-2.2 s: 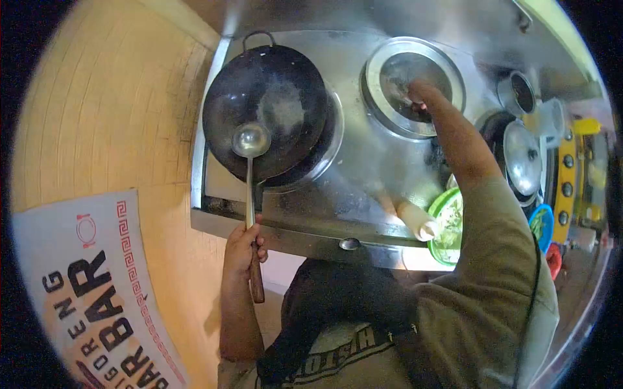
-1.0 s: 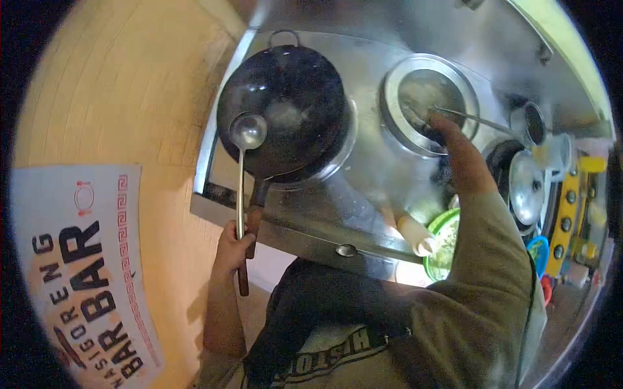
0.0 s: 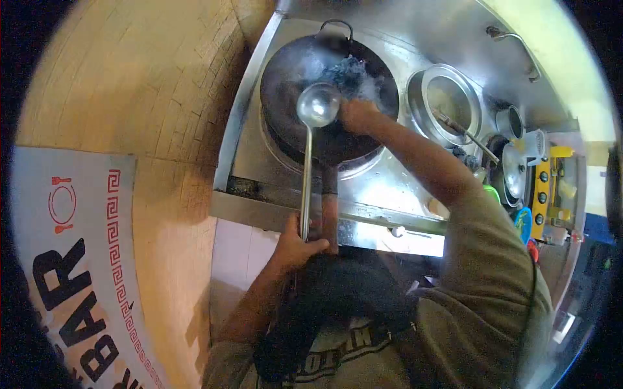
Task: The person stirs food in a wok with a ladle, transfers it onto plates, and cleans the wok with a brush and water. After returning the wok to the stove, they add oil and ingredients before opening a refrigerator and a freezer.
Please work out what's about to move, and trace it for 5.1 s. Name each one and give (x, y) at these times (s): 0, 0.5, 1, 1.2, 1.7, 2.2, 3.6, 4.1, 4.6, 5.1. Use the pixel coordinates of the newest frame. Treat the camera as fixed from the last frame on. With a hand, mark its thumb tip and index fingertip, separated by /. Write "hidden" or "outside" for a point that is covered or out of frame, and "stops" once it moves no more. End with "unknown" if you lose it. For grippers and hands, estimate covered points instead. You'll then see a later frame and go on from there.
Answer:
long steel ladle: (309, 160) (305, 158) (253, 162) (256, 160) (238, 166) (232, 167) (230, 167) (226, 165) (217, 170) (281, 156)
brown wok brush: (341, 107) (378, 76) (332, 108) (362, 105) (329, 57) (348, 137) (299, 108) (289, 82) (295, 103) (366, 120)
left hand: (325, 243)/(308, 218) (322, 243)/(309, 220) (286, 229)/(272, 220) (281, 228)/(267, 222) (267, 234)/(252, 229) (259, 238)/(244, 231) (251, 238)/(236, 230) (246, 235)/(232, 227) (238, 234)/(227, 226) (282, 204)/(278, 214)
right hand: (353, 110)/(349, 101) (378, 89)/(370, 79) (353, 126)/(353, 122) (372, 115)/(373, 112) (334, 84)/(340, 82) (358, 138)/(358, 133) (317, 127)/(319, 119) (292, 104)/(291, 98) (313, 120)/(314, 118) (381, 139)/(381, 137)

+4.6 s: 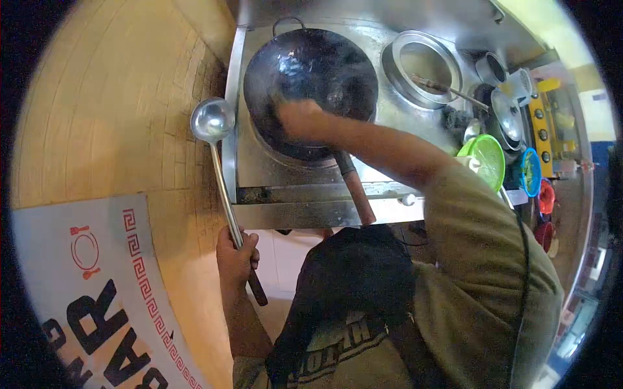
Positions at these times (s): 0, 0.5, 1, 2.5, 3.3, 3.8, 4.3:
black wok with wooden handle: (311, 89) (311, 89) (311, 89) (340, 89) (331, 91) (317, 91) (317, 91)
long steel ladle: (221, 183) (275, 154) (352, 124) (412, 211) (437, 211) (443, 197) (553, 185)
brown wok brush: (279, 105) (348, 103) (430, 81) stops
left hand: (254, 236)/(243, 231) (287, 198)/(286, 208) (363, 149)/(364, 157) (294, 225)/(284, 220) (310, 227)/(305, 228) (322, 245)/(327, 244) (309, 218)/(317, 219)
right hand: (297, 115)/(298, 114) (365, 116)/(366, 114) (401, 140)/(403, 141) (439, 274)/(440, 254) (448, 285)/(457, 270) (442, 288)/(453, 270) (522, 264)/(533, 247)

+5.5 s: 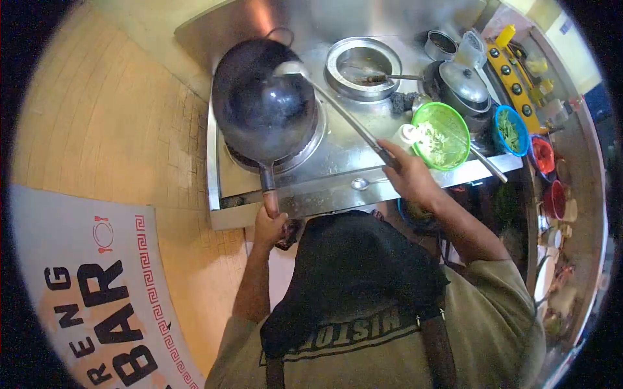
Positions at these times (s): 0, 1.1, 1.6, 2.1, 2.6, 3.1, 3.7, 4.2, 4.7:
long steel ladle: (333, 103) (468, 50) (459, 49) (462, 49) (457, 50) (464, 46) (387, 53) (274, 86) (288, 105)
left hand: (285, 211)/(279, 210) (273, 201)/(274, 197) (278, 197)/(277, 194) (276, 197)/(274, 196) (278, 195)/(276, 192) (268, 192)/(274, 194) (284, 185)/(289, 186) (281, 188)/(288, 187) (283, 236)/(295, 235)
right hand: (389, 169)/(384, 141) (474, 68)/(473, 68) (462, 55)/(462, 56) (467, 67)/(466, 68) (459, 58)/(458, 60) (473, 60)/(473, 61) (436, 77)/(426, 75) (338, 140)/(332, 114) (345, 158)/(333, 137)

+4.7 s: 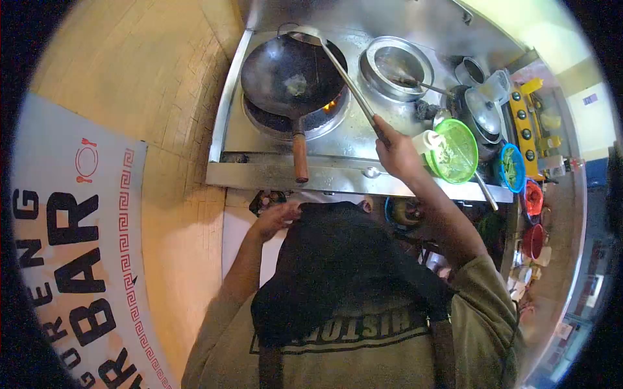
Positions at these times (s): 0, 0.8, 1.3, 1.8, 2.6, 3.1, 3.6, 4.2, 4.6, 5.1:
long steel ladle: (343, 74) (325, 86) (320, 102) (358, 118) (355, 89) (402, 61) (528, 87) (514, 84) (518, 86) (520, 76)
left hand: (287, 205)/(297, 206) (284, 247)/(288, 247) (274, 254)/(273, 251) (273, 253)/(271, 249) (277, 247)/(275, 247) (291, 236)/(289, 238) (341, 200)/(337, 207) (346, 196)/(341, 203) (344, 199)/(340, 206) (302, 221)/(306, 225)
right hand: (382, 141)/(376, 119) (353, 123)/(348, 113) (369, 133)/(357, 125) (421, 161)/(409, 145) (379, 133)/(372, 120) (414, 106)/(407, 98) (505, 110)/(503, 106) (488, 96)/(487, 98) (491, 96)/(491, 97) (505, 103)/(502, 102)

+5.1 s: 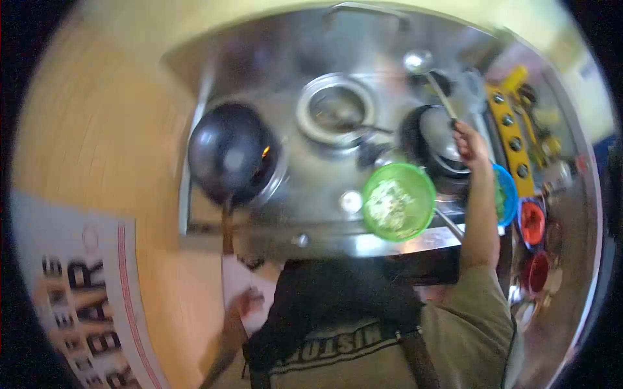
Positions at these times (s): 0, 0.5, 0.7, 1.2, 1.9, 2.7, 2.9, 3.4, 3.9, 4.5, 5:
long steel ladle: (438, 91) (239, 158) (220, 158) (234, 165) (296, 112) hidden hidden hidden (236, 166) stops
small clear tub of yellow paste: hidden hidden hidden hidden hidden outside outside outside outside (259, 269) (235, 195)
small pale plastic spoon: hidden hidden hidden hidden hidden outside outside outside outside (252, 282) (247, 192)
left hand: (249, 282)/(258, 284) (243, 257)/(253, 258) (245, 255)/(253, 258) (276, 256)/(278, 263) (223, 245)/(233, 245) outside/(274, 385) outside outside (283, 386)/(279, 383) (255, 271)/(252, 274) (234, 211)/(238, 210)
right hand: (458, 125)/(454, 124) (259, 208)/(258, 192) (240, 219)/(234, 199) (250, 220)/(250, 201) (320, 182)/(320, 170) (167, 240)/(159, 232) (170, 355)/(165, 354) outside outside (273, 286)/(278, 283) (273, 187)/(278, 186)

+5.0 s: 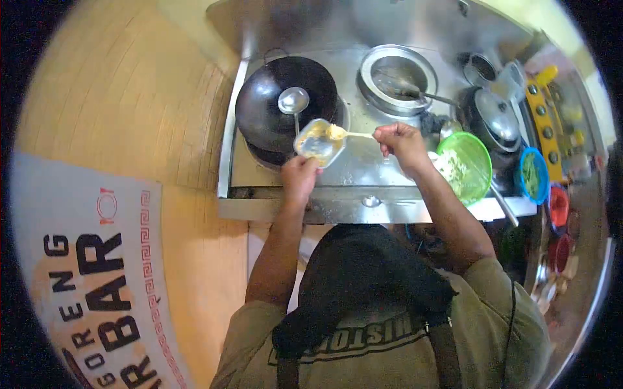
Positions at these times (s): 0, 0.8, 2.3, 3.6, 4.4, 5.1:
small clear tub of yellow paste: (319, 143) (254, 309) outside hidden hidden hidden
small pale plastic spoon: (352, 134) (255, 165) hidden hidden hidden hidden
left hand: (310, 163)/(314, 163) (274, 319)/(275, 318) outside outside outside outside
right hand: (376, 134)/(378, 135) (276, 150)/(276, 144) outside outside outside outside

